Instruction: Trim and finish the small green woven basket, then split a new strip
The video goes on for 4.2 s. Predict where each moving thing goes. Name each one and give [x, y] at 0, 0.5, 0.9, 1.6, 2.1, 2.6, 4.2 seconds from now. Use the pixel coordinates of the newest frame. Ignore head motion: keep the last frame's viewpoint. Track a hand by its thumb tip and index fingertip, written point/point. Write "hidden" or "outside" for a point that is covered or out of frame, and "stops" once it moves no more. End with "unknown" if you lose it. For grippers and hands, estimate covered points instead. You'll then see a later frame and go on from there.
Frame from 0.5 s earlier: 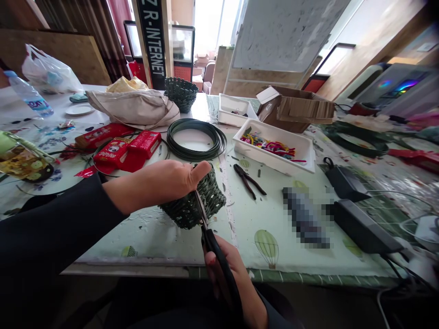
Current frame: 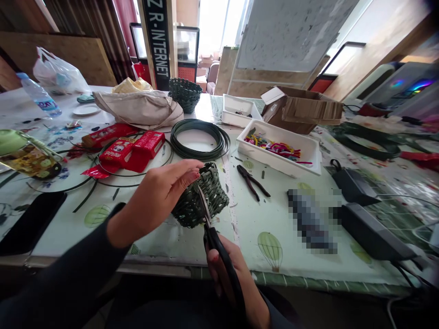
small green woven basket: [201, 196] [201, 195] [200, 192] [199, 196] [200, 195] [201, 195] [199, 206]
large black-handled scissors: [215, 242] [225, 233] [230, 223] [239, 224] [225, 230] [223, 232] [259, 251]
left hand: [200, 175]/[204, 167] [199, 177]/[207, 169] [194, 167]/[205, 164] [202, 183]/[210, 172] [198, 165]/[200, 164] [201, 173]/[206, 169] [213, 184]/[217, 178]
right hand: [207, 245]/[209, 258] [214, 234]/[228, 249] [223, 222]/[232, 239] [233, 224]/[243, 240] [217, 235]/[226, 247] [212, 236]/[223, 245] [261, 237]/[259, 283]

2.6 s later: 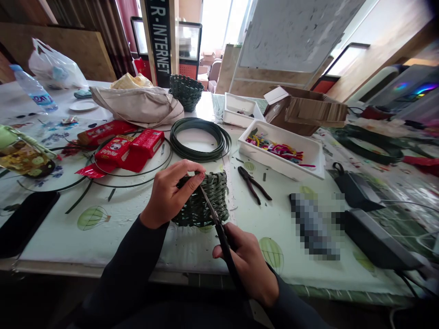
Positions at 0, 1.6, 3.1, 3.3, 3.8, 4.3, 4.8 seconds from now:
small green woven basket: [201, 200] [199, 212] [197, 207] stops
large black-handled scissors: [223, 239] [263, 265] [239, 252] [243, 254] [254, 260] [252, 261] [242, 255]
left hand: [202, 177]/[207, 172] [214, 190]/[219, 183] [211, 186]/[213, 179] [213, 189]/[215, 182] stops
right hand: [212, 244]/[223, 253] [266, 250]/[262, 301] [226, 258]/[243, 265] [237, 255]/[246, 271] [257, 252]/[249, 292] [252, 252]/[250, 294] unknown

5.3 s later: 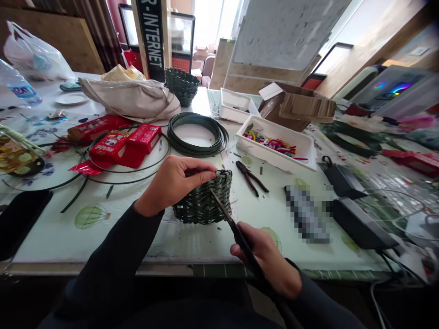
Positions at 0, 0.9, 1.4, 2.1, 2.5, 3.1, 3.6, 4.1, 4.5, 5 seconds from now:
large black-handled scissors: [240, 240] [241, 240] [244, 245] [258, 257] [262, 249] [244, 243] [238, 242] [239, 247] [236, 248] [229, 245]
left hand: [217, 175]/[219, 170] [219, 176]/[220, 169] [218, 183]/[220, 176] [218, 171]/[217, 165] [224, 178]/[225, 175] [215, 175]/[219, 173] [217, 174]/[220, 170] [215, 179]/[217, 177] [214, 181]/[216, 188] [201, 186]/[198, 181]
right hand: [226, 244]/[245, 248] [230, 247]/[242, 251] [234, 253]/[246, 257] [271, 243]/[250, 278] [266, 236]/[255, 277] [233, 252]/[248, 255] [227, 249]/[240, 252] [228, 256]/[243, 258] [226, 259]/[243, 260] [223, 259]/[240, 262]

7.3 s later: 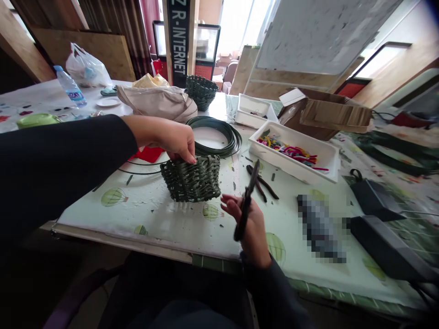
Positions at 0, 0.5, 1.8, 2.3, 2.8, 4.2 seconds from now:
small green woven basket: [191, 178] [203, 186] [188, 191] [188, 191] [194, 192] [214, 188]
large black-handled scissors: [247, 199] [248, 179] [230, 180] [231, 179] [251, 185] [242, 252]
left hand: [195, 165]/[190, 166] [197, 168]/[196, 174] [169, 187]/[170, 191] [171, 186]/[172, 185] [186, 188]/[194, 186] [213, 202]/[214, 197]
right hand: [225, 200]/[230, 200] [228, 182]/[236, 174] [201, 194]/[218, 174] [201, 193]/[218, 174] [237, 187]/[241, 184] [231, 259]/[242, 274]

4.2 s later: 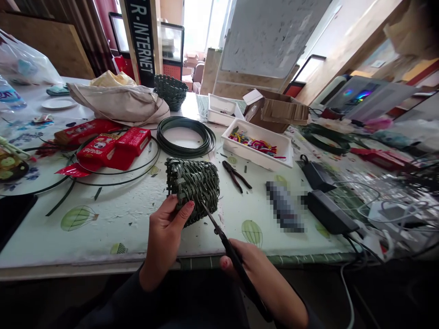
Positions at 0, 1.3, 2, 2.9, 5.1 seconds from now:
small green woven basket: [193, 188] [192, 183] [184, 182] [182, 177] [185, 179]
large black-handled scissors: [226, 245] [226, 226] [220, 222] [235, 208] [244, 207]
left hand: [193, 203]/[194, 197] [202, 200]/[205, 201] [193, 198]/[194, 194] [188, 195]/[189, 194] [181, 215]/[189, 204]
right hand: [217, 255]/[229, 265] [215, 223]/[226, 231] [207, 222]/[222, 228] [221, 207]/[235, 221] unknown

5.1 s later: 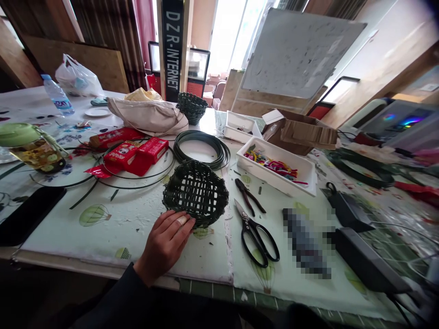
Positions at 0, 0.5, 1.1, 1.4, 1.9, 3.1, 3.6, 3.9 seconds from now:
small green woven basket: [195, 194] [197, 193] [196, 192] [202, 190] [200, 208] [207, 192] [189, 197] [189, 194]
left hand: [187, 230]/[197, 220] [186, 229]/[197, 220] [180, 235]/[191, 229] [155, 195]/[154, 190] [177, 179]/[182, 193] [194, 202]/[194, 181] [174, 212]/[161, 193] [175, 210]/[159, 193]

